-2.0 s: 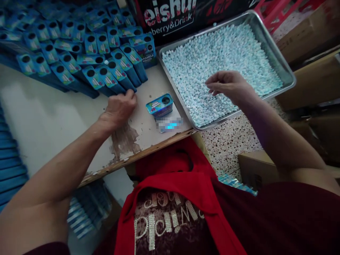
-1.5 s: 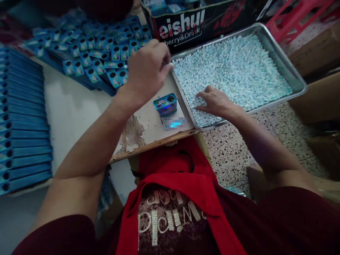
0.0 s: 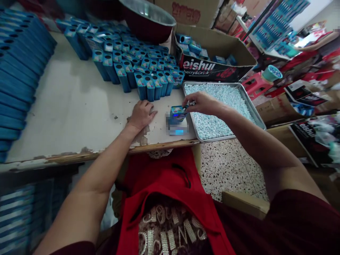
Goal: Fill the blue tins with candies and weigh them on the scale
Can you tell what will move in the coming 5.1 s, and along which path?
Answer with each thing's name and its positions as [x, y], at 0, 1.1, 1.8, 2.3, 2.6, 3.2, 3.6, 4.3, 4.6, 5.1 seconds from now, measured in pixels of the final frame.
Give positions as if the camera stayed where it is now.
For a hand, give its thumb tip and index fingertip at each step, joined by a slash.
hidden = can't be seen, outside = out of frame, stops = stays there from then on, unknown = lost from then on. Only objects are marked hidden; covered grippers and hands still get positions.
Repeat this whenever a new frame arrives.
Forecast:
blue candy tin: [178, 114] [178, 114] [178, 114] [178, 114] [178, 114] [178, 114] [178, 114] [111, 119] [6, 150] outside
left hand: [154, 112]/[153, 109] [156, 110]/[153, 110] [152, 111]/[151, 109] [153, 111]/[151, 108] [153, 111]/[151, 108] [153, 111]/[151, 108] [154, 110]/[152, 109] [107, 121]/[117, 114] [1, 156]/[14, 144] [73, 139]/[78, 122]
right hand: [187, 110]/[182, 108] [201, 114]/[204, 111] [187, 99]/[187, 103] [195, 104]/[190, 104] [197, 119]/[195, 120] [198, 108]/[196, 108] [191, 101]/[190, 102] [195, 102]/[197, 102] [192, 101]/[195, 101] [175, 89]/[168, 85]

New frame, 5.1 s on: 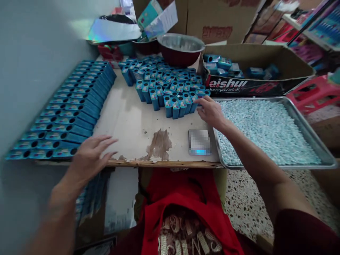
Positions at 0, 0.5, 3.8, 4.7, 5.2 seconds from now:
blue candy tin: [194, 103] [184, 108] [204, 139] stops
bunch of blue tins: [162, 84] [162, 84] [154, 106] [154, 103] [153, 102]
left hand: [115, 151]/[121, 138] [147, 128]/[147, 124] unknown
right hand: [199, 109]/[192, 105] [189, 109]/[180, 103] [135, 91]/[138, 89] [192, 97]/[187, 102] [227, 138]/[229, 131]

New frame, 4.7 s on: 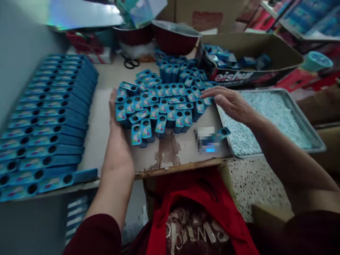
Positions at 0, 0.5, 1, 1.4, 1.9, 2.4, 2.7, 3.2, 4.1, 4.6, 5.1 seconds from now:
blue candy tin: [217, 136] [217, 136] [217, 136] [217, 136] [217, 136] [217, 136] [217, 136] [217, 136] [216, 135] [207, 133] [205, 133]
handful of pale blue candies: hidden hidden [228, 124] [245, 124] [240, 116] [234, 118] [252, 119] [249, 132] [244, 110] [242, 113] [235, 117]
right hand: [211, 96]/[198, 100] [234, 131]/[235, 124] [228, 128]/[226, 121] [248, 112]/[249, 118] [259, 96]/[233, 109] [244, 98]/[227, 108] [256, 102]/[243, 112] [248, 123]/[247, 127] [242, 98]/[243, 105] [239, 106]/[243, 105] [230, 112]/[232, 110]

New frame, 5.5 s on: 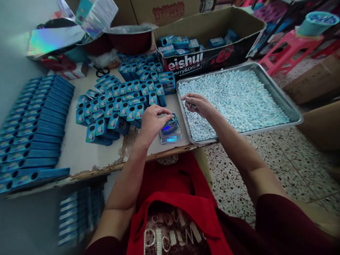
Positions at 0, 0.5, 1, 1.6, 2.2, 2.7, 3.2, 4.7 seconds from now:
blue candy tin: [169, 124] [168, 124] [170, 122] [170, 122] [172, 119] [32, 152] [57, 162] hidden
blue candy tin: [104, 130] [104, 130] [104, 130] [104, 130] [104, 130] [104, 130] [106, 131] [164, 123]
handful of pale blue candies: [190, 106] [201, 109] [211, 112] [183, 109] hidden hidden hidden hidden
left hand: [170, 116]/[170, 114] [144, 135]/[143, 135] [155, 132]/[155, 134] [155, 132]/[154, 133] [174, 126]/[170, 115] [43, 152]/[35, 140] [57, 162]/[63, 152] [94, 163]/[100, 152]
right hand: [182, 99]/[182, 100] [165, 118]/[168, 118] [206, 111]/[209, 101] [175, 106]/[175, 103] [182, 98]/[182, 96] unknown

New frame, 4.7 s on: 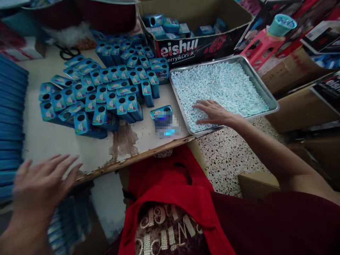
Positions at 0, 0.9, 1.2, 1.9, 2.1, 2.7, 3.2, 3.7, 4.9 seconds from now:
blue candy tin: [162, 115] [162, 115] [161, 116] [180, 85] [185, 95] [163, 116] stops
handful of pale blue candies: hidden [209, 89] [202, 93] [186, 101] [183, 106] [188, 103] [188, 105] [185, 105] hidden
left hand: [78, 168]/[85, 155] [156, 128]/[143, 108] [158, 127]/[147, 110] [180, 94]/[188, 94] [176, 96]/[184, 91] [165, 119]/[154, 110] [138, 144]/[130, 134] [132, 143]/[127, 139] [136, 141]/[132, 138]
right hand: [195, 122]/[190, 108] [202, 76]/[197, 89] [198, 79]/[195, 88] [192, 84]/[184, 94] [186, 88]/[183, 95] [182, 98]/[181, 97] [184, 100]/[184, 99] [170, 96]/[174, 100] [160, 89]/[159, 84]

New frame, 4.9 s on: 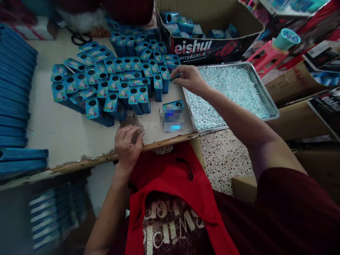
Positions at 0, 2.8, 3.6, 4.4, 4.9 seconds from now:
blue candy tin: [173, 110] [39, 143] [29, 142] stops
handful of pale blue candies: hidden [215, 98] [194, 91] [215, 79] [201, 100]
left hand: [143, 132]/[139, 129] [57, 139]/[54, 118] [177, 119]/[160, 103] [155, 124]/[147, 114] [157, 126]/[146, 115]
right hand: [172, 84]/[172, 79] [210, 90]/[212, 94] [195, 61]/[184, 83] [212, 57]/[213, 75] [192, 92]/[195, 95]

